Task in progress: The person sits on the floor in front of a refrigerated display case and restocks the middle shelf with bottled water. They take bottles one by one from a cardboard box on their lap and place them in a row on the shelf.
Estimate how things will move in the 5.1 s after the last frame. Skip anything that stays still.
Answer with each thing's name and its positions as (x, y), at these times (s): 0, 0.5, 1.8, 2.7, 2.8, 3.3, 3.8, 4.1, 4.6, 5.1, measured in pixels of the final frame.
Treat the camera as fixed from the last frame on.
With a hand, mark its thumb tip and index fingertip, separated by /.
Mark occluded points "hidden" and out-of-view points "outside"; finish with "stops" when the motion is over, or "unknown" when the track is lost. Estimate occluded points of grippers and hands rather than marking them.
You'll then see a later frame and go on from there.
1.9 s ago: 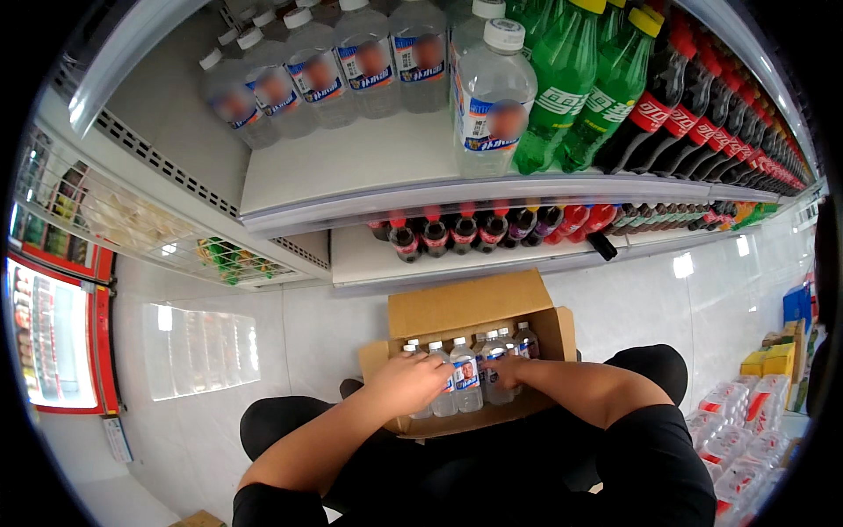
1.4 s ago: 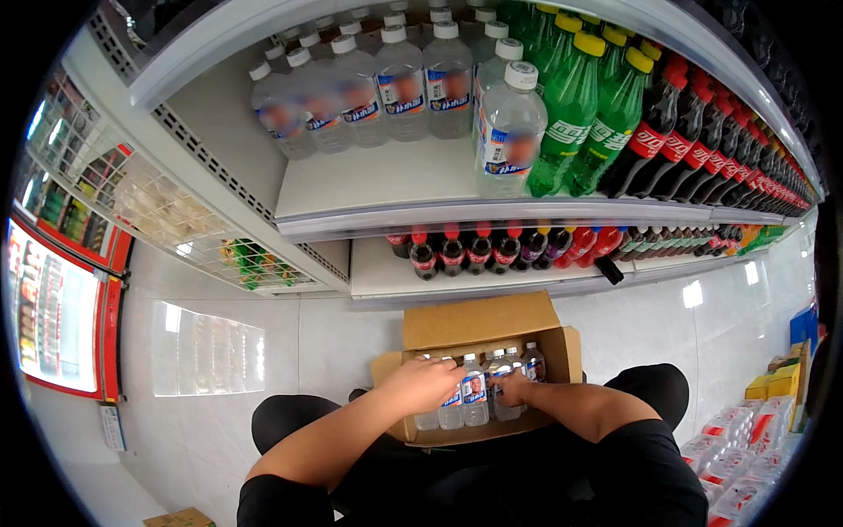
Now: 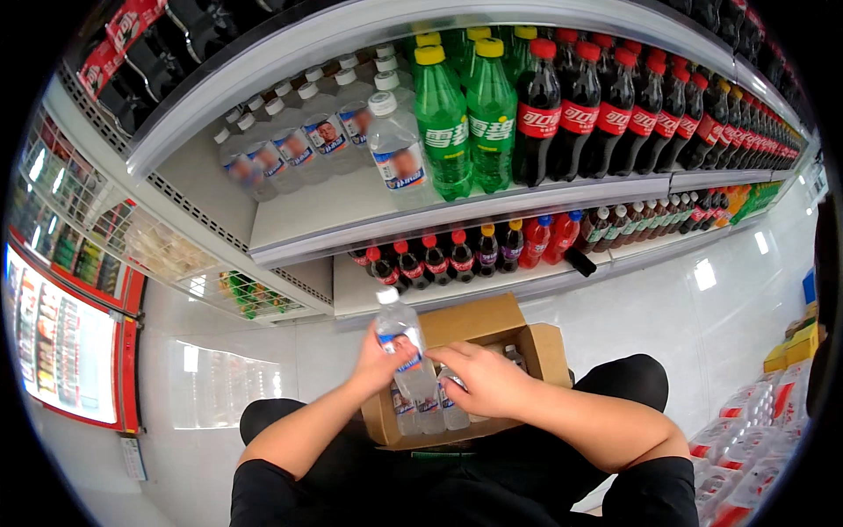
clear water bottle with white cap: (403, 345) (294, 193) (359, 142) stops
clear water bottle with white cap: (453, 402) (453, 402) (453, 402) (453, 402) (453, 402) (454, 393) (466, 383) (444, 399) (426, 351) (389, 333)
left hand: (412, 351)/(396, 324) (325, 209)/(291, 182) (436, 406)/(440, 390) (408, 403)/(411, 383) (408, 404)/(411, 384) (410, 407)/(413, 387) (410, 404)/(412, 388) (427, 391)/(427, 367) (433, 364)/(414, 328) (387, 349)/(381, 318)
right hand: (449, 386)/(431, 354) (472, 369)/(470, 358) (489, 407)/(483, 391) (472, 437)/(456, 414) (469, 438)/(456, 417) (472, 428)/(456, 411) (473, 420)/(468, 408) (449, 402)/(449, 394) (441, 412)/(425, 384) (441, 391)/(418, 357)

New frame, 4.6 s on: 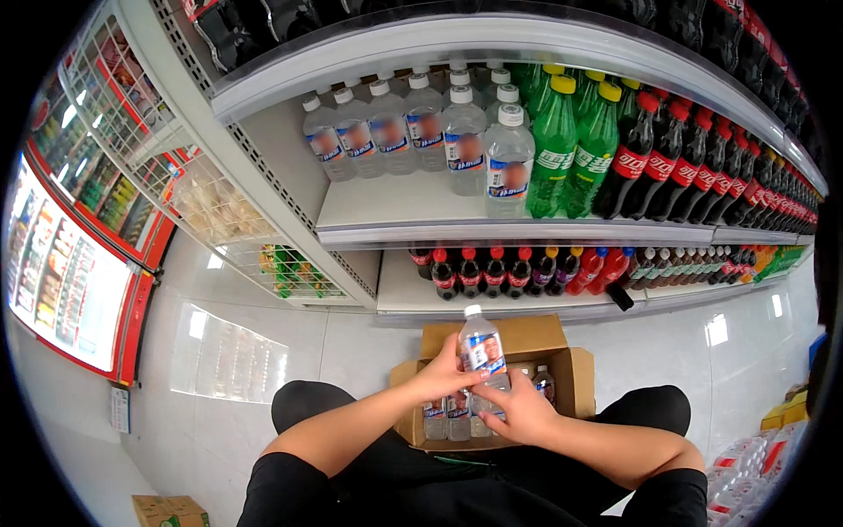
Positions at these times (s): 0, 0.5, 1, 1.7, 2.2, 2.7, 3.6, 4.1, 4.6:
clear water bottle with white cap: (483, 358) (462, 336) (438, 171) (465, 166) stops
clear water bottle with white cap: (457, 412) (457, 412) (457, 412) (457, 412) (457, 412) (463, 425) (461, 410) (482, 384) (407, 277)
left hand: (485, 372)/(466, 335) (448, 351)/(443, 321) (450, 203)/(426, 154) (475, 286)/(473, 236) (459, 404)/(469, 382) (457, 404)/(461, 386) (477, 403)/(470, 372) (490, 399)/(493, 371) (397, 295)/(394, 263)
right hand: (484, 420)/(474, 391) (498, 398)/(488, 362) (506, 372)/(504, 346) (509, 400)/(507, 382) (501, 421)/(492, 407) (457, 405)/(456, 386) (472, 377)/(479, 372) (503, 380)/(496, 347) (512, 389)/(498, 364)

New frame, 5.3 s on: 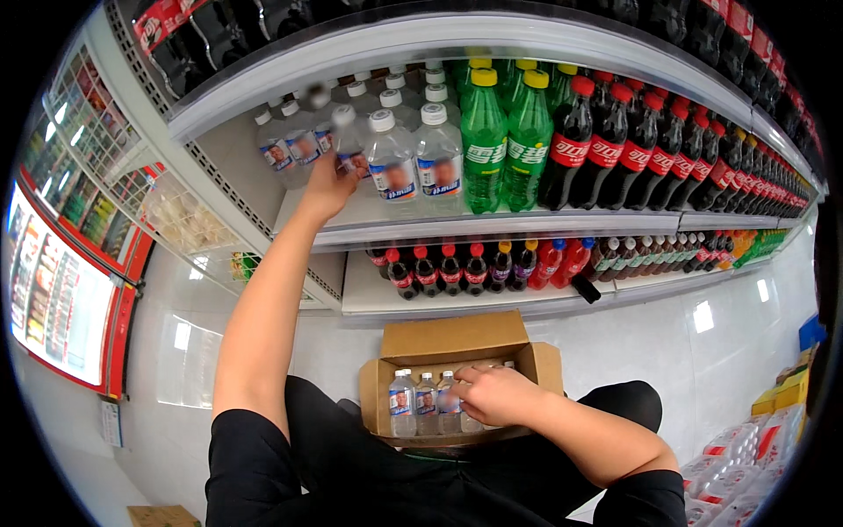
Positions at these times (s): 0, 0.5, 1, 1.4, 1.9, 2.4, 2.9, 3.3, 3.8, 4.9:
clear water bottle with white cap: (402, 403) (402, 403) (402, 403) (402, 403) (398, 422) (433, 406) (403, 389) (405, 364) (307, 188) (351, 173)
left hand: (363, 175)/(354, 151) (371, 230)/(359, 198) (402, 350)/(398, 337) (410, 348)/(403, 342) (410, 357)/(402, 348) (408, 354)/(400, 344) (426, 380)/(415, 330) (419, 384)/(421, 342) (331, 214)/(321, 188) (380, 375)/(386, 353)
right hand: (469, 405)/(459, 392) (480, 411)/(474, 398) (477, 410)/(471, 397) (413, 402)/(413, 376) (402, 414)/(414, 382) (425, 404)/(445, 378) (430, 382)/(443, 352) (457, 357)/(455, 353) (445, 389)/(442, 373) (479, 416)/(478, 400)

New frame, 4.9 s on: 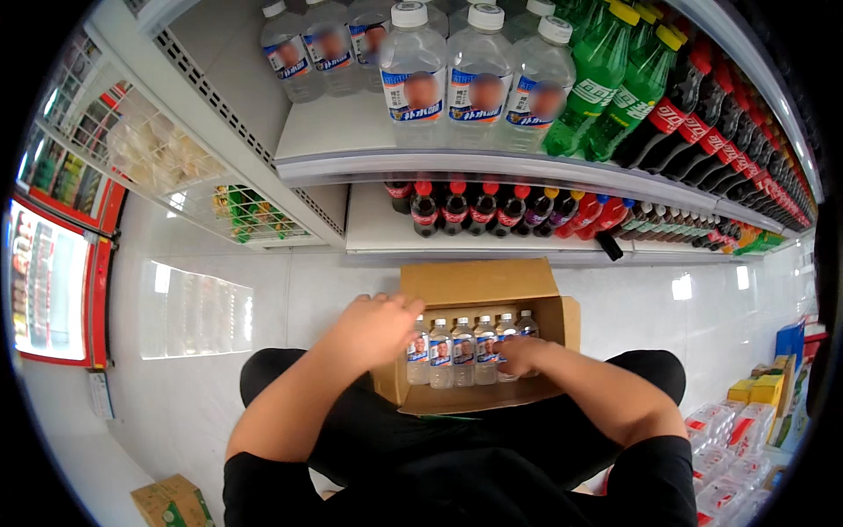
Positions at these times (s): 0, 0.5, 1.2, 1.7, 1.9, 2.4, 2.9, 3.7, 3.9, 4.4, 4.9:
clear water bottle with white cap: (485, 350) (485, 350) (486, 355) (487, 380) (489, 378) (488, 393) (497, 351) (295, 104) (334, 74) (346, 53) (359, 54)
clear water bottle with white cap: (507, 348) (507, 348) (507, 364) hidden hidden hidden (519, 381) (519, 381) (519, 381) (519, 381) (511, 376)
left hand: (409, 335)/(414, 308) (413, 349)/(420, 319) (422, 338)/(426, 313) (425, 344)/(429, 320) (426, 342)/(431, 319) (438, 358)/(445, 329) (478, 372)/(491, 325) (331, 131)/(300, 100) (357, 102)/(336, 73) (353, 95)/(339, 82) (457, 323)/(467, 312)
right hand: (498, 370)/(495, 351) (478, 329)/(488, 312) (480, 333)/(488, 315) (494, 389)/(500, 380) (497, 387)/(502, 377) (499, 388)/(518, 373) (527, 285)/(516, 324) (523, 312)/(522, 321) (518, 330)/(519, 336) (508, 347)/(512, 346) (504, 380)/(507, 366)

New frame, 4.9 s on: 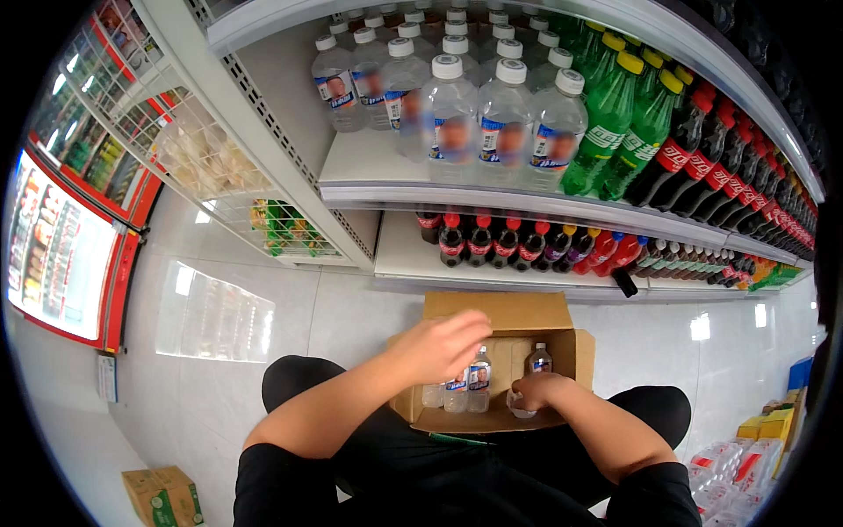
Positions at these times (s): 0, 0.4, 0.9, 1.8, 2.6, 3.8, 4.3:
clear water bottle with white cap: (522, 403) (524, 403) (519, 399) (349, 182) (391, 120) stops
clear water bottle with white cap: (539, 365) (539, 365) (539, 365) (539, 365) (539, 365) (528, 366) (469, 372)
left hand: (474, 343)/(485, 334) (473, 345)/(477, 333) (474, 376)/(490, 347) (356, 200)/(329, 161) (397, 153)/(376, 121) (448, 334)/(458, 302) (452, 387)/(449, 370)
right hand: (515, 406)/(518, 394) (513, 418)/(517, 415) (507, 399)/(509, 401) (587, 298)/(582, 298) (547, 313)/(541, 313) (509, 370)/(519, 359) (465, 360)/(470, 354)

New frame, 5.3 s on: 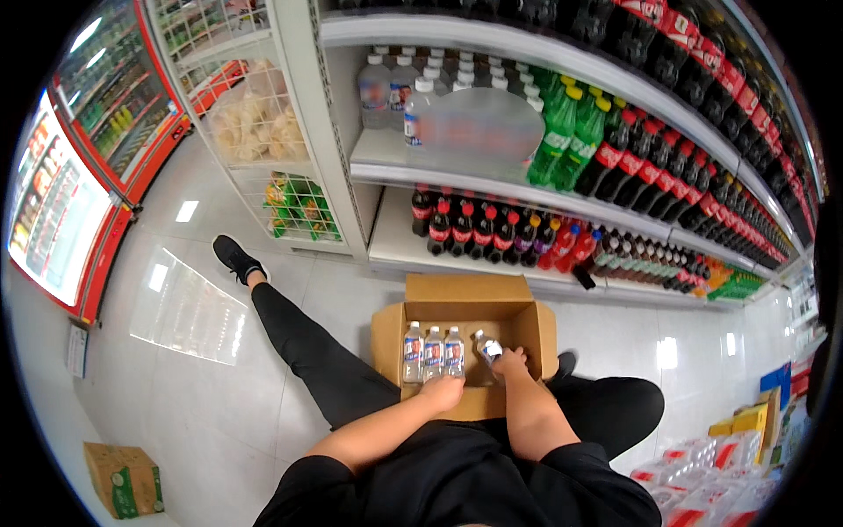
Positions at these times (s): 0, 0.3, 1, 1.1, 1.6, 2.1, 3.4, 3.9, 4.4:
clear water bottle with white cap: (414, 353) (414, 353) (414, 353) (414, 353) (416, 346) (413, 347) (416, 365) (411, 310) (401, 195)
clear water bottle with white cap: (491, 353) (487, 355) (478, 357) (479, 359) (469, 365) (468, 371) (477, 352) stops
left hand: (459, 388)/(457, 389) (457, 396)/(456, 395) (451, 372)/(438, 343) (452, 372)/(438, 345) (443, 363)/(428, 344) (441, 367)/(423, 345) (421, 376)/(420, 369) (417, 377)/(414, 373) (367, 186)/(356, 183)
right hand: (493, 366)/(505, 354) (479, 379)/(495, 359) (472, 375)/(485, 348) (477, 377)/(493, 354) (461, 378)/(470, 375) (451, 385)/(463, 381) (457, 378)/(461, 366) (454, 385)/(458, 380) (453, 385)/(456, 381)

